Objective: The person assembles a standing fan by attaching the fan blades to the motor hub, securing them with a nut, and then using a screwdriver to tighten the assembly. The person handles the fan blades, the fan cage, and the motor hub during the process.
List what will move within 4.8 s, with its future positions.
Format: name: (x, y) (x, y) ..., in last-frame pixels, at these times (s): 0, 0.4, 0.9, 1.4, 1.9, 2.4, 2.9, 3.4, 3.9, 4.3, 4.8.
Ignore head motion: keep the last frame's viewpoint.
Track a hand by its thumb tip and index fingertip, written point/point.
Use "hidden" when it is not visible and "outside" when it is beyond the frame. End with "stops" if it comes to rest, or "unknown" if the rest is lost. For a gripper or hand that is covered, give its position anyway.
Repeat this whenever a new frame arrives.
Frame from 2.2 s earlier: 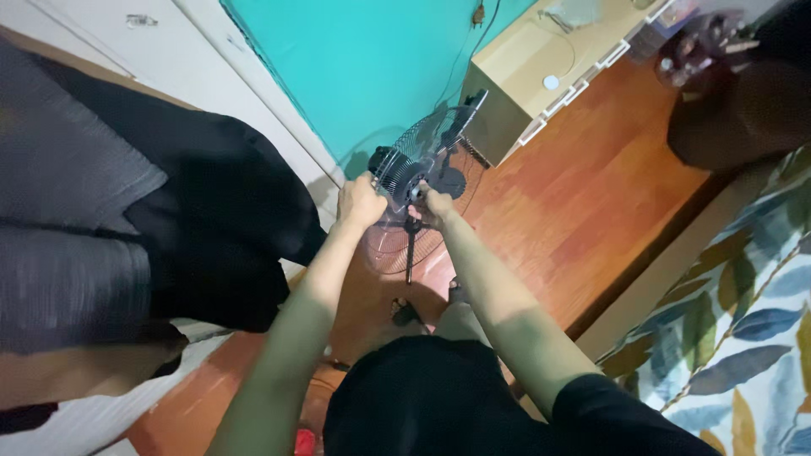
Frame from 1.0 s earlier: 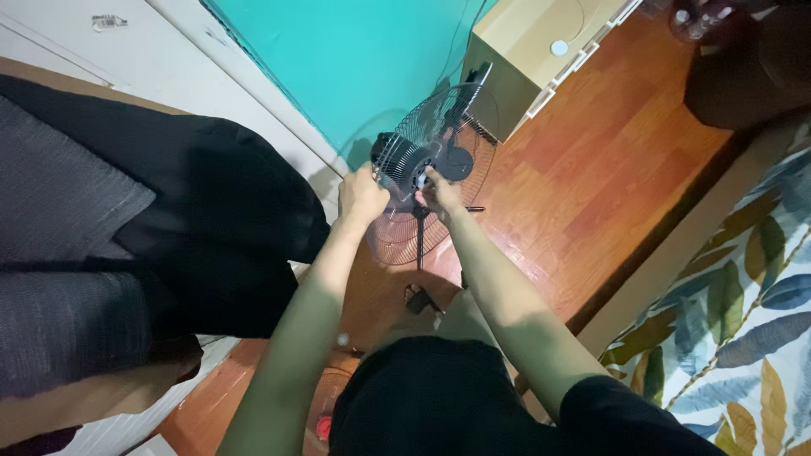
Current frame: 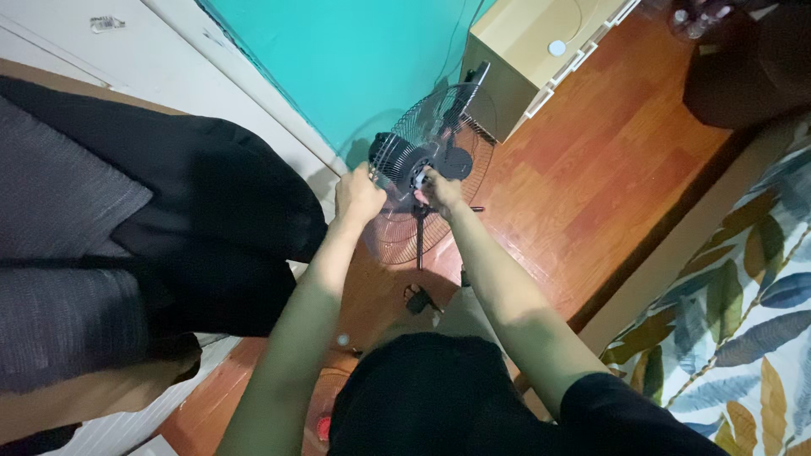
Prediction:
black wire rear fan cage: (427, 175) (427, 175) (432, 174) (433, 177) (432, 178) (436, 175) (431, 176) (425, 166) (427, 174) (426, 214) (369, 306)
white plastic lock nut: (422, 179) (423, 176) (427, 179) (428, 177) (426, 182) (432, 179) (441, 176) (450, 171) (463, 163) (440, 202) (353, 324)
left hand: (374, 183)/(371, 175) (375, 183)/(372, 173) (378, 183)/(376, 173) (381, 185)/(377, 176) (380, 187)/(377, 176) (371, 183)/(375, 175) (360, 186)/(366, 180) (356, 188)/(361, 182) (359, 217)/(366, 211) (377, 287)/(366, 282) (371, 419)/(371, 410)
right hand: (426, 168)/(423, 178) (423, 186)/(430, 172) (430, 166)/(430, 178) (424, 185)/(439, 173) (429, 171)/(431, 182) (435, 191)/(436, 166) (436, 186)/(446, 163) (445, 181)/(454, 164) (461, 171)/(464, 159) (441, 207)/(443, 200) (356, 331)/(353, 319)

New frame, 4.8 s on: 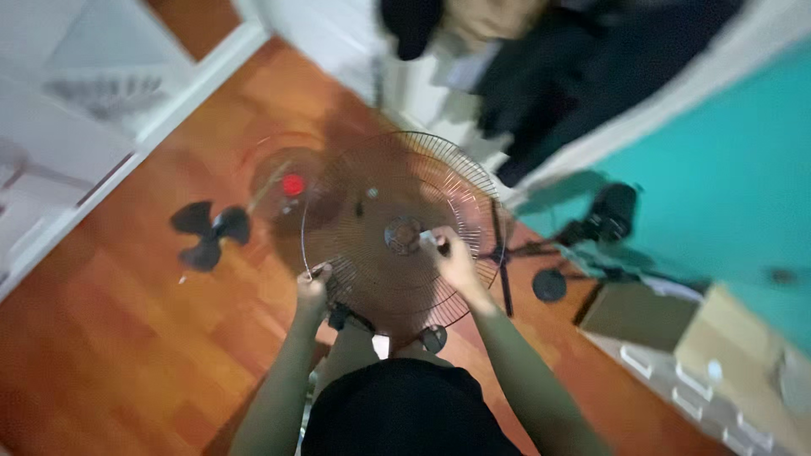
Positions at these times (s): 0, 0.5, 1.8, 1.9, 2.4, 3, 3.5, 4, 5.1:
black wire rear fan cage: (402, 234) (255, 266) (150, 364) (156, 368) (164, 369) (205, 344) stops
white plastic lock nut: (428, 239) (322, 263) (189, 353) (189, 360) (193, 361) (216, 284) (254, 253) stops
left hand: (329, 266)/(334, 264) (196, 339)/(218, 336) (190, 393)/(196, 382) (195, 395)/(201, 386) (196, 400)/(203, 397) (171, 328)/(176, 326) (190, 293)/(196, 291) (228, 224)/(235, 224) (318, 176)/(321, 177)
right hand: (423, 244)/(430, 238) (276, 271)/(279, 253) (149, 350)/(134, 348) (150, 356)/(134, 355) (155, 361)/(142, 358) (174, 291)/(169, 281) (202, 270)/(198, 257) (269, 218)/(272, 216) (331, 183)/(337, 183)

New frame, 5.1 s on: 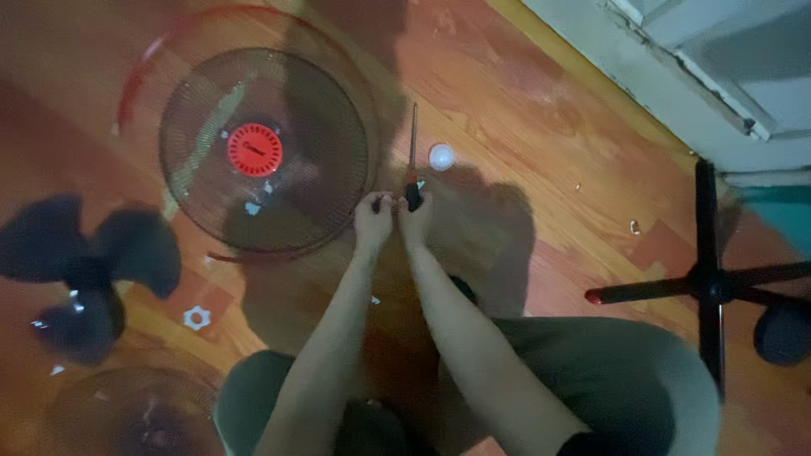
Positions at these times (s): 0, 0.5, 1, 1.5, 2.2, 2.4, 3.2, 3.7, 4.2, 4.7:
red and black screwdriver: (412, 181) (423, 236) outside outside hidden hidden hidden hidden hidden hidden
left hand: (386, 196)/(389, 195) (391, 188)/(401, 178) unknown
right hand: (400, 196)/(412, 194) (446, 267)/(450, 265) unknown

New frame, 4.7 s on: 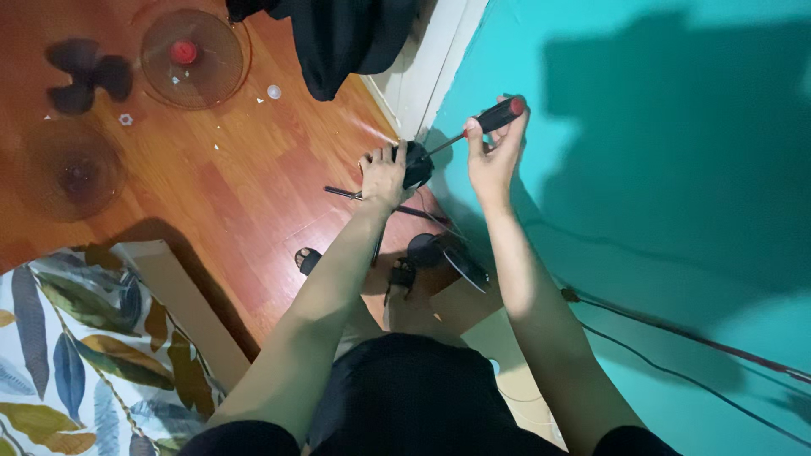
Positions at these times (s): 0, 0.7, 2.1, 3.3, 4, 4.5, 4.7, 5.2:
red and black screwdriver: (470, 130) (446, 121) (443, 125) (436, 127) (429, 120) stops
left hand: (410, 193)/(401, 140) (414, 192)/(404, 142) (411, 196)/(402, 143) (418, 168)/(412, 149) (418, 167)/(410, 157) stops
right hand: (470, 122)/(505, 98) (438, 124)/(460, 83) (437, 125)/(452, 93) (433, 128)/(447, 89) (425, 123)/(430, 83) (426, 114)/(441, 78) (431, 112)/(444, 75) (435, 110)/(443, 76)

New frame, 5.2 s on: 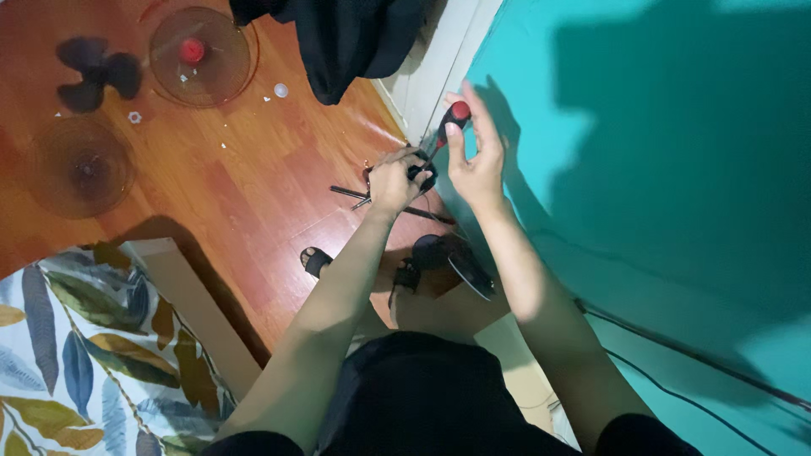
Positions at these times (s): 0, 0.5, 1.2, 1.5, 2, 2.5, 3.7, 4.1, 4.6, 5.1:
red and black screwdriver: (445, 134) (441, 133) (443, 132) (440, 131) (448, 129) (449, 129) (445, 130) (449, 131) (442, 121) (445, 88)
left hand: (428, 176)/(421, 165) (428, 175)/(422, 163) (429, 178)/(424, 161) (430, 177)/(424, 160) (429, 178)/(421, 160) (430, 178)/(421, 163) (428, 173)/(423, 159) (428, 172)/(421, 161) (426, 167)/(418, 155) (407, 173)/(412, 158)
right hand: (449, 124)/(459, 91) (435, 129)/(450, 99) (432, 124)/(449, 94) (438, 128)/(450, 98) (454, 119)/(465, 86) (451, 122)/(461, 92) (444, 122)/(450, 93) (455, 119)/(457, 89) (433, 119)/(445, 82) (448, 40)/outside

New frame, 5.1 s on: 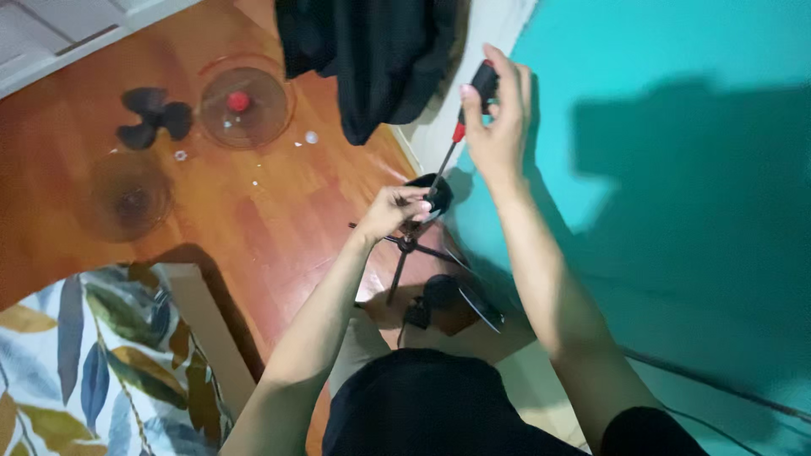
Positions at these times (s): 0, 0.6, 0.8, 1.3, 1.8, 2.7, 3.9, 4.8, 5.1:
red and black screwdriver: (463, 124) (431, 140) (374, 158) (231, 119) (155, 82) (140, 59) outside (193, 58) (199, 63)
small black fan knob: (430, 198) (376, 211) (351, 209) (249, 194) (190, 172) (110, 57) outside (153, 45) (167, 50)
left hand: (426, 207)/(432, 195) (368, 218)/(374, 205) (346, 215)/(352, 205) (251, 198)/(258, 190) (195, 173)/(202, 168) (124, 81)/(136, 76) outside (161, 51)/(158, 51) (175, 60)/(164, 48)
right hand: (467, 88)/(486, 47) (452, 103)/(471, 67) (386, 128)/(400, 86) (245, 80)/(253, 37) (165, 58)/(162, 9) (114, 69)/(117, 59) outside (196, 62)/(200, 64) (202, 70)/(207, 70)

